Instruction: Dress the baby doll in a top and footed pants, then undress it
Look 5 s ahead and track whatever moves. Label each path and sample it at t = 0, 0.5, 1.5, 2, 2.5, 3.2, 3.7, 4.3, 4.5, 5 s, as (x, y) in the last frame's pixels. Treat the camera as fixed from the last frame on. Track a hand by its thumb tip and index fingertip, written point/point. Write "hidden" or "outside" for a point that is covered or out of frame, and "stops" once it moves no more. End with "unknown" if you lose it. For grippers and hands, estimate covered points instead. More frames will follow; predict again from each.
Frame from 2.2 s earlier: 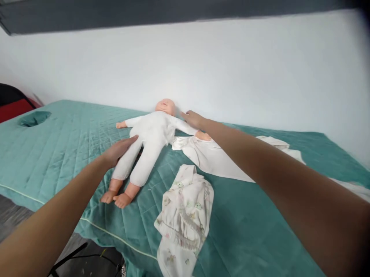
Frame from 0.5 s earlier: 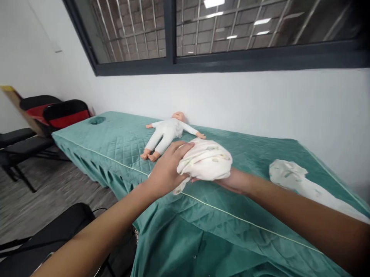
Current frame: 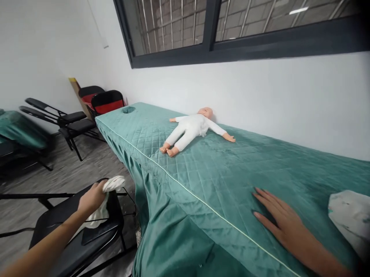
bunch of cream baby clothes: (105, 197) (78, 221) hidden hidden hidden hidden hidden hidden hidden hidden
white baby top with teal print: hidden hidden (297, 210) (265, 208) (260, 187) (269, 194) (288, 198) (301, 178) (307, 177) (301, 195)
white footed pants with teal print: (351, 217) (351, 217) (290, 171) (272, 172) (340, 210) outside outside stops
left hand: (108, 188)/(110, 182) (111, 199)/(111, 189) (266, 173)/(263, 167) (251, 165)/(256, 165) (233, 159)/(245, 159) (237, 160)/(246, 162) (281, 161)/(271, 157) (329, 115)/(295, 133) (304, 114)/(284, 128) (255, 135)/(248, 141)

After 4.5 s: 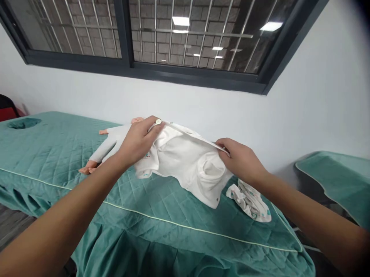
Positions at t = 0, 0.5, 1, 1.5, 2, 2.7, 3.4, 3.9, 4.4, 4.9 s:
white baby top with teal print: (184, 160) (189, 171) (183, 183) (183, 170) (184, 169) (179, 169) (177, 167) (176, 167) (178, 168) (183, 169)
left hand: (162, 123)/(160, 132) (160, 137)/(157, 142) (179, 164)/(177, 158) (177, 155)/(174, 145) (176, 153)/(173, 148) (163, 161)/(166, 155) (143, 142)/(142, 140) (145, 161)/(144, 160) (141, 160)/(141, 156) (158, 175)/(160, 175)
right hand: (222, 149)/(215, 145) (222, 150)/(220, 145) (181, 166)/(189, 161) (188, 159)/(193, 150) (189, 157)/(193, 153) (185, 163)/(185, 159) (184, 164)/(183, 159) (184, 164)/(183, 160) (191, 170)/(188, 165) (217, 170)/(220, 174)

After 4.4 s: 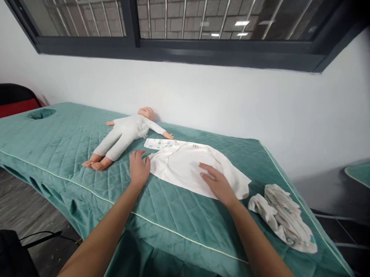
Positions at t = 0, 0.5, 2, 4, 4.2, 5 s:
baby doll with white cloth body: (132, 128) (132, 128) (132, 128) (132, 125) (132, 123) (195, 153)
white baby top with teal print: (188, 168) (193, 170) (190, 168) (165, 154) stops
left hand: (147, 156)/(146, 152) (164, 175)/(167, 175) (162, 171)/(165, 168) (119, 127)/(123, 133) (121, 124)/(129, 135) (184, 156)/(189, 159)
right hand: (204, 171)/(201, 165) (237, 172)/(241, 177) (196, 159)/(203, 153) (144, 110)/(154, 114) (142, 109)/(153, 111) (203, 132)/(214, 130)

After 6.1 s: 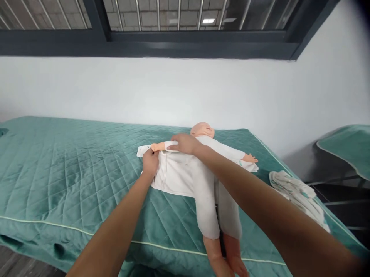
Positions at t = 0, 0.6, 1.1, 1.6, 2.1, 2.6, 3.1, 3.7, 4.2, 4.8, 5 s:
baby doll with white cloth body: (207, 163) (212, 161) (208, 163) (208, 159) (196, 156) (196, 157) (194, 155) (191, 154) (189, 154) stops
white baby top with teal print: (176, 173) (177, 173) (177, 172) (180, 172) (225, 178) (191, 170) (225, 179) (221, 178) (218, 178) (227, 172) (227, 172)
left hand: (157, 149)/(161, 152) (158, 148)/(160, 151) (159, 149)/(156, 152) (172, 146)/(171, 152) (192, 135)/(191, 140) (191, 140)/(194, 136) (228, 148)/(229, 146) (226, 152)/(230, 146) (222, 150)/(227, 148) (222, 155)/(222, 155) (226, 157)/(222, 155)
right hand: (168, 147)/(171, 142) (173, 150)/(177, 147) (200, 133)/(197, 133) (230, 150)/(225, 150) (212, 162)/(211, 146) (211, 161)/(210, 147) (214, 162)/(205, 156) (237, 157)/(235, 164) (232, 163)/(238, 165) (267, 148)/(269, 156) (270, 147)/(270, 155)

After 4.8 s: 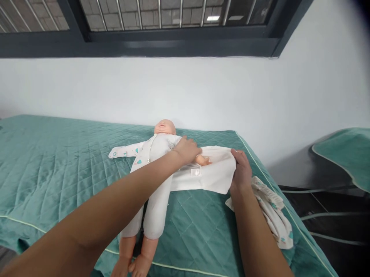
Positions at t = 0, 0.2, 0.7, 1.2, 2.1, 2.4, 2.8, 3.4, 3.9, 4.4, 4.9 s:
white baby top with teal print: (194, 173) (192, 173) (192, 174) (186, 164) (174, 160) (171, 161) (154, 162) (152, 164) (156, 164) (159, 165) (165, 151)
left hand: (193, 155)/(195, 155) (197, 158)/(196, 156) (198, 157)/(197, 155) (188, 150)/(187, 148) (165, 134)/(169, 130) (161, 137)/(168, 134) (126, 177)/(132, 171) (134, 191)/(137, 181) (128, 189)/(127, 190) (131, 159)/(137, 161) (146, 136)/(152, 136)
right hand: (232, 149)/(237, 158) (233, 148)/(236, 157) (227, 149)/(229, 158) (199, 180)/(190, 154) (196, 167)/(193, 156) (194, 168)/(189, 159) (175, 179)/(176, 162) (170, 195)/(168, 179) (184, 195)/(186, 183) (189, 158)/(182, 163) unknown

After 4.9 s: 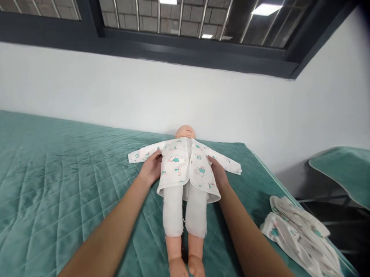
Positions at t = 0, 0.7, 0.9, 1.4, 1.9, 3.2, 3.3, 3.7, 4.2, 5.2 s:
white footed pants with teal print: (299, 235) (299, 235) (299, 235) (299, 235) (299, 235) (299, 235) (299, 235) (292, 236) hidden hidden
left hand: (163, 148)/(169, 149) (133, 146)/(129, 143) (154, 147)/(152, 140) (181, 163)/(184, 151) (187, 175)/(187, 156) (133, 180)/(128, 173) (133, 193)/(129, 184) (167, 242)/(170, 229) unknown

